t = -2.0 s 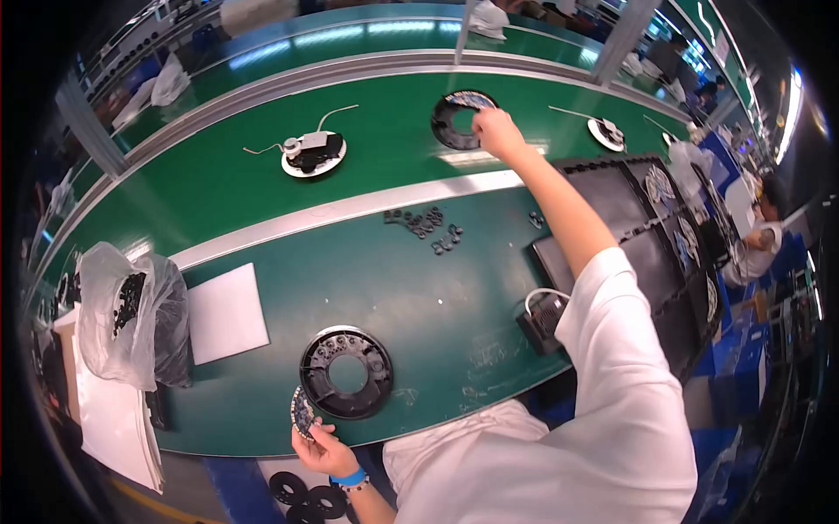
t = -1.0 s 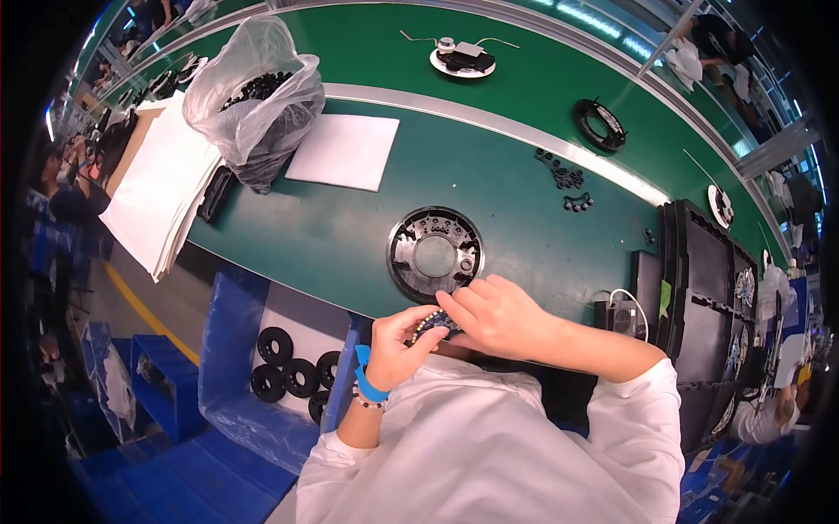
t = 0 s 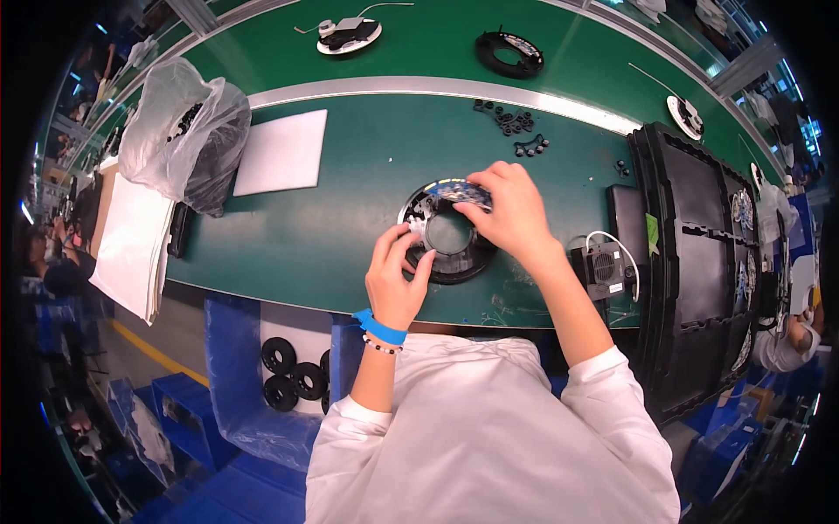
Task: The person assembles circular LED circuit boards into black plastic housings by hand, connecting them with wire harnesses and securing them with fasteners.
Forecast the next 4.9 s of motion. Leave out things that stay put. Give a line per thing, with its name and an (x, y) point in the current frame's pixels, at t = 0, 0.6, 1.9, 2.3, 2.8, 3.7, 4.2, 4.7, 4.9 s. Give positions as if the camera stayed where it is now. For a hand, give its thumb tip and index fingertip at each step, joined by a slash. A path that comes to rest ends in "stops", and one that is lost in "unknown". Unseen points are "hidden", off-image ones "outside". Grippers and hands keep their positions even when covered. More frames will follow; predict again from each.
black ring housing: (447, 232) (451, 232) (634, 64) (708, 103) (677, 128) hidden hidden hidden hidden
curved blue LED circuit board: (458, 194) (440, 196) (631, 44) (711, 101) hidden hidden hidden hidden hidden
black ring housing: hidden hidden hidden hidden hidden (342, 366) (342, 366) (334, 348) (308, 354)
black ring housing: hidden hidden hidden hidden hidden (338, 365) (359, 364) (338, 346) (311, 352)
left hand: (426, 253)/(415, 236) (426, 250)/(422, 244) (386, 274)/(383, 253) (391, 287)/(393, 274) (398, 308)/(397, 296) (319, 358)/(318, 359) (368, 376)/(367, 367) (361, 355)/(343, 349) (338, 357)/(319, 358)
right hand: (465, 205)/(475, 181) (449, 213)/(447, 181) (638, 131)/(639, 129) (701, 125)/(703, 121) (681, 136)/(681, 128) (350, 310)/(300, 272) (352, 283)/(295, 262) (345, 286)/(293, 265) (338, 290)/(290, 268)

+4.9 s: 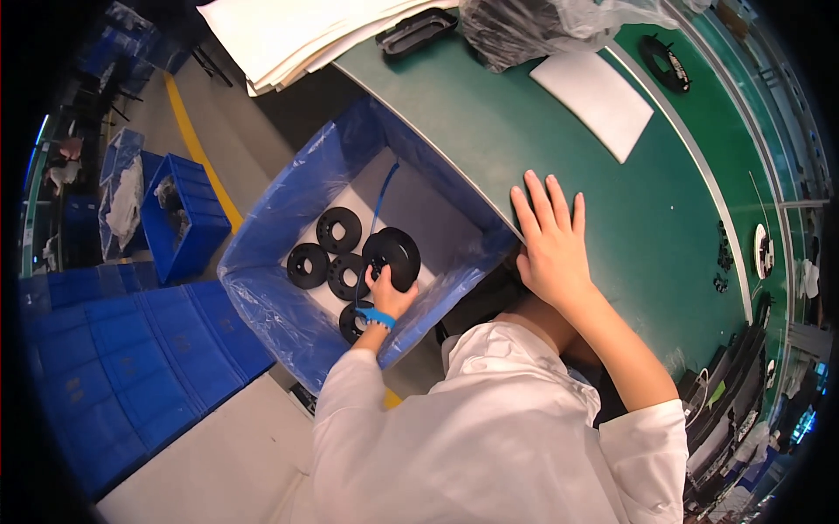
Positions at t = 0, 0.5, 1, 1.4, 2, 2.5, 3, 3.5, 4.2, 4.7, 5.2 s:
black ring housing: (391, 259) (624, 320) (678, 353) (684, 355) (684, 355) (662, 375) (656, 368) (650, 370) (675, 370) stops
black ring housing: (391, 258) (574, 301) (634, 250) (646, 261) stops
black button strip: (721, 282) (721, 282) (721, 282) (721, 282) (705, 316) (653, 356) hidden hidden hidden hidden hidden
curved blue LED circuit board: hidden hidden hidden hidden hidden hidden hidden hidden (741, 471) (708, 458) (726, 489)
left hand: (412, 282)/(394, 269) (567, 364)/(576, 297) (598, 256)/(599, 206) (600, 277)/(618, 250) (629, 344)/(659, 306) (635, 340)/(672, 297) (642, 332)/(660, 288) (640, 344)/(659, 327) (644, 305)/(649, 295) (618, 351)/(635, 335) (627, 352)/(639, 349)
right hand: (530, 250)/(515, 192) (639, 333)/(632, 293) (665, 373)/(692, 358) (719, 329)/(728, 315) (703, 319)/(707, 315) (640, 366)/(647, 361) (629, 366)/(642, 340) (633, 385)/(640, 355) (698, 446)/(708, 440) (697, 456)/(696, 467) (715, 482)/(726, 477)

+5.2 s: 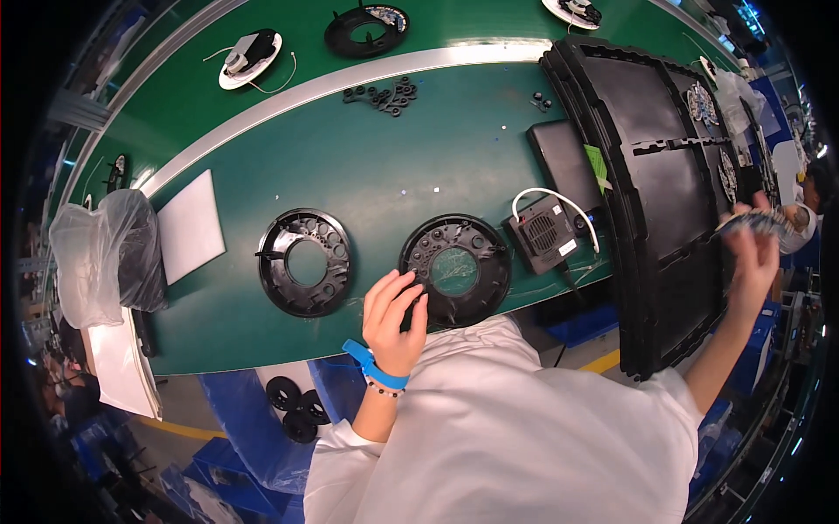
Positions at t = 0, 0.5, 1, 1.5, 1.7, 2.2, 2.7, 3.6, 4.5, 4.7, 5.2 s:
black ring housing: (455, 270) (455, 270) (452, 271) (449, 269) (451, 269) (452, 269) (455, 270) (522, 21) (403, 24) stops
black ring housing: (305, 262) (305, 262) (305, 262) (305, 262) (305, 262) (305, 262) (305, 262) (305, 262) (305, 262) (305, 262) (428, 250)
curved blue LED circuit board: (752, 223) (461, 322) (411, 260) (419, 237) (425, 237) (428, 238) (427, 246) hidden (407, 6) stops
black button strip: hidden hidden hidden hidden hidden hidden (407, 102) (407, 102) (396, 94) (418, 79) (438, 222)
left hand: (416, 299)/(414, 290) (441, 327)/(429, 294) (399, 262)/(388, 248) (387, 240)/(381, 246) (391, 240)/(384, 247) (411, 248)/(396, 248) (292, 333)/(278, 323) (306, 338)/(272, 319) (440, 315)/(407, 287) (384, 292)/(345, 268) (420, 301)/(401, 286)
right hand: (731, 224)/(741, 195) (447, 343)/(433, 291) (461, 309)/(459, 296) (452, 311)/(447, 303) (453, 311)/(448, 303) (454, 311)/(448, 303) (462, 322)/(451, 305) (505, 25)/(515, 17) (406, 103)/(397, 91) (410, 87)/(411, 79) (430, 188)/(435, 186)

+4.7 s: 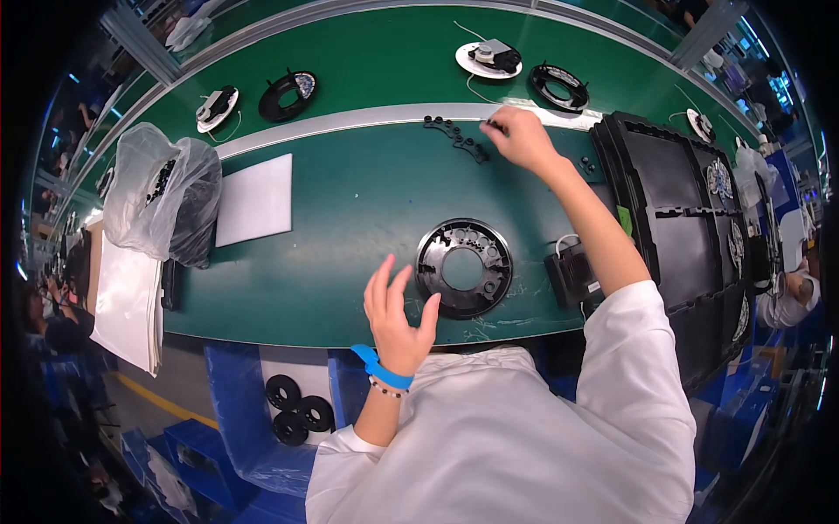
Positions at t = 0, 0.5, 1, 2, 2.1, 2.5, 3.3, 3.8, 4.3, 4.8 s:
black ring housing: (464, 267) (479, 270) (477, 270) (485, 270) (483, 272) (440, 277) (433, 271) (448, 270) stops
black button strip: (494, 126) (499, 243) (484, 238) (482, 239) (482, 239) hidden hidden hidden hidden hidden
curved blue LED circuit board: hidden hidden hidden hidden hidden (757, 305) (755, 311) (509, 281) (431, 244) (419, 248)
left hand: (436, 297)/(408, 268) (462, 315)/(449, 298) (461, 315)/(448, 298) (461, 315)/(449, 296) (461, 316)/(449, 296) (443, 323)/(429, 315) (436, 312)/(422, 310) (466, 318)/(448, 309) (472, 323)/(452, 315) (473, 322)/(452, 315)
right hand: (487, 131)/(488, 125) (500, 214)/(502, 214) (497, 231)/(501, 231) (492, 252)/(495, 244) (491, 252)/(497, 244) (697, 259)/(705, 250) (741, 317)/(749, 315) (519, 298)/(531, 287) (450, 255)/(453, 234) (443, 260)/(449, 242)

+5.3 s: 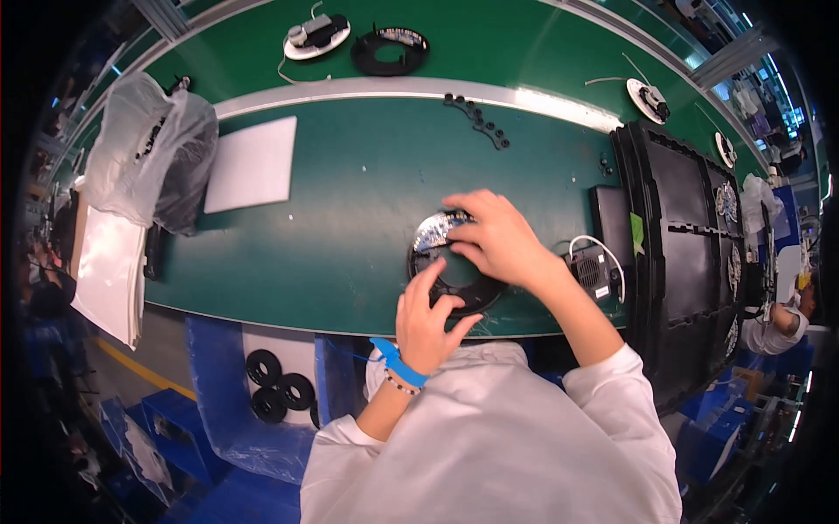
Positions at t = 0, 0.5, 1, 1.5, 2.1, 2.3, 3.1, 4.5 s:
black ring housing: (458, 262) (430, 217) (568, 80) (374, 44) stops
curved blue LED circuit board: (439, 229) (432, 180) (567, 67) (370, 30) stops
black ring housing: hidden hidden hidden hidden (261, 374) (261, 374) (283, 364) (514, 273)
black ring housing: (264, 367) (264, 367) (264, 367) (264, 367) (264, 367) (264, 367) (284, 363) (225, 285)
left hand: (474, 316)/(456, 304) (437, 276)/(423, 256) (551, 108)/(538, 97) (558, 106)/(556, 88) (323, 390)/(325, 390) (302, 377)/(291, 378) (307, 360)/(287, 356) (239, 337)/(220, 298)
right hand: (463, 249)/(456, 235) (466, 339)/(466, 326) (458, 336)/(457, 324) (475, 324)/(474, 316) (358, 343)/(316, 303) (329, 306)/(281, 274) (313, 317)/(281, 292) (553, 265)/(536, 249)

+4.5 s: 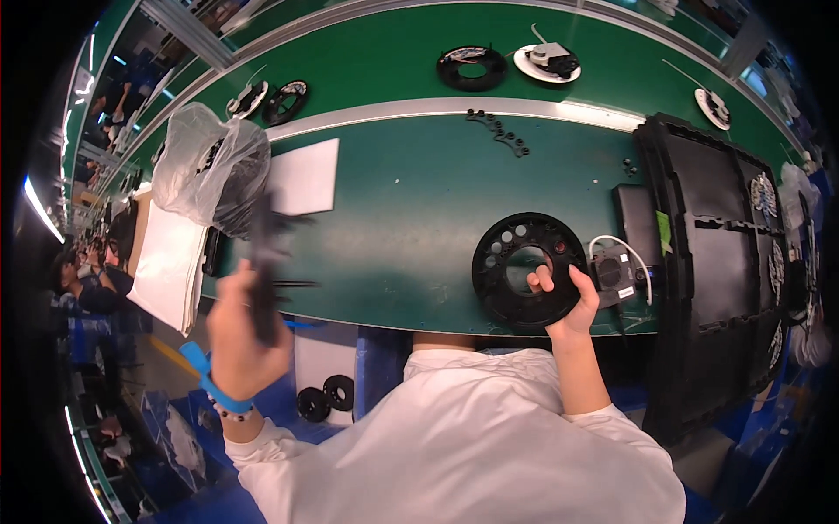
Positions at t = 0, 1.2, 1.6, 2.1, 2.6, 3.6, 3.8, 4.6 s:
black ring housing: (528, 270) (508, 264) (508, 264) (508, 264) (510, 266) (510, 262) (500, 264) (481, 268)
black ring housing: (266, 269) (407, 251) (410, 241) stops
black button strip: (511, 141) (511, 141) (506, 142) (508, 221) (506, 232) hidden hidden hidden
left hand: (273, 311)/(260, 276) (429, 298)/(417, 294) (417, 281)/(401, 266) (446, 284)/(436, 262) (488, 306)/(489, 288) (481, 297)/(483, 283) (458, 291)/(459, 280) (438, 292)/(443, 289)
right hand: (570, 264)/(553, 247) (532, 271)/(546, 232) (521, 154)/(519, 147) (520, 220)/(519, 211) (517, 231)/(518, 225) (515, 251)/(516, 241) (610, 317)/(616, 304) (774, 341)/(779, 338)

